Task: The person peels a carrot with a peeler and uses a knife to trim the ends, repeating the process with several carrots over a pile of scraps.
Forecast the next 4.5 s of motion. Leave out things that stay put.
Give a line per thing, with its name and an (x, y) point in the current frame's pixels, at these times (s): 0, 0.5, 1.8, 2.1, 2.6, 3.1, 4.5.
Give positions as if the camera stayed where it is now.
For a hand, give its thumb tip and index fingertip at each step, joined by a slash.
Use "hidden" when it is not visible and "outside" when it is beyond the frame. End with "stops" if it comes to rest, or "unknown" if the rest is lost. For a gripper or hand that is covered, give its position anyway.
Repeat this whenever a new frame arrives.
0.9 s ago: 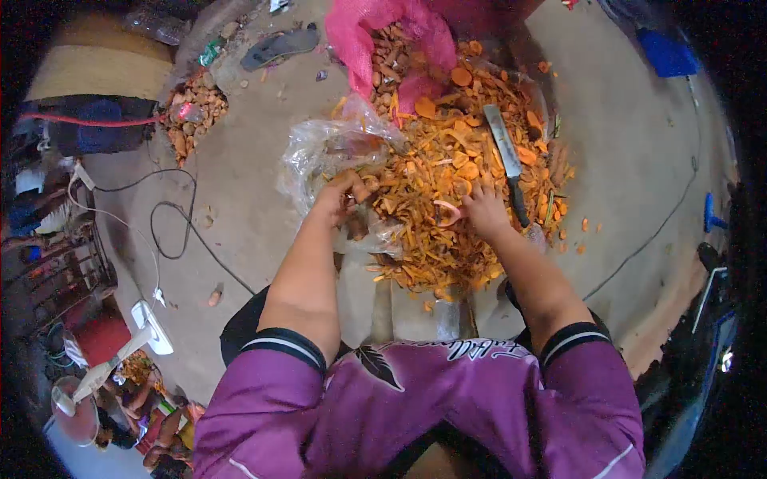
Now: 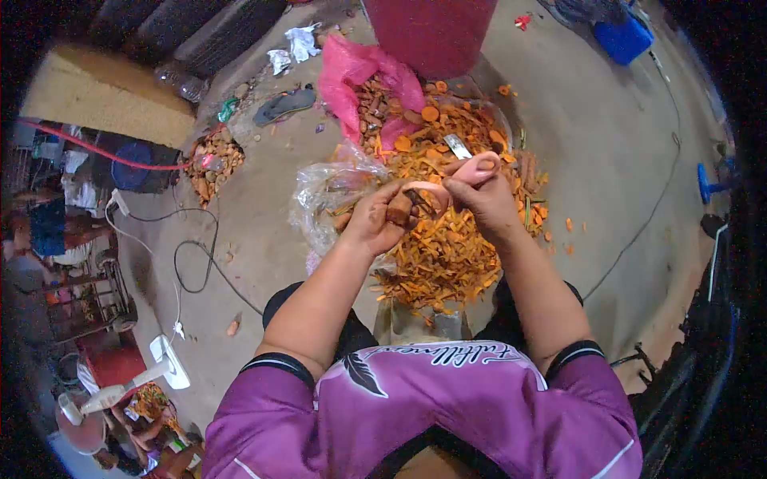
pink Y-shaped peeler: (451, 187) (425, 182) (431, 188) (458, 162) (456, 165) (463, 165) (431, 198)
left hand: (403, 180)/(421, 181) (395, 175)/(420, 179) (400, 175)/(420, 182) (395, 180)/(413, 188) (395, 186)/(416, 193) (397, 186)/(415, 195) (406, 180)/(427, 190)
right hand: (451, 181)/(452, 177) (430, 166)/(431, 169) (435, 174)/(433, 176) (466, 150)/(463, 152) (465, 154)/(460, 158) (469, 153)/(468, 158) (436, 184)/(433, 185)

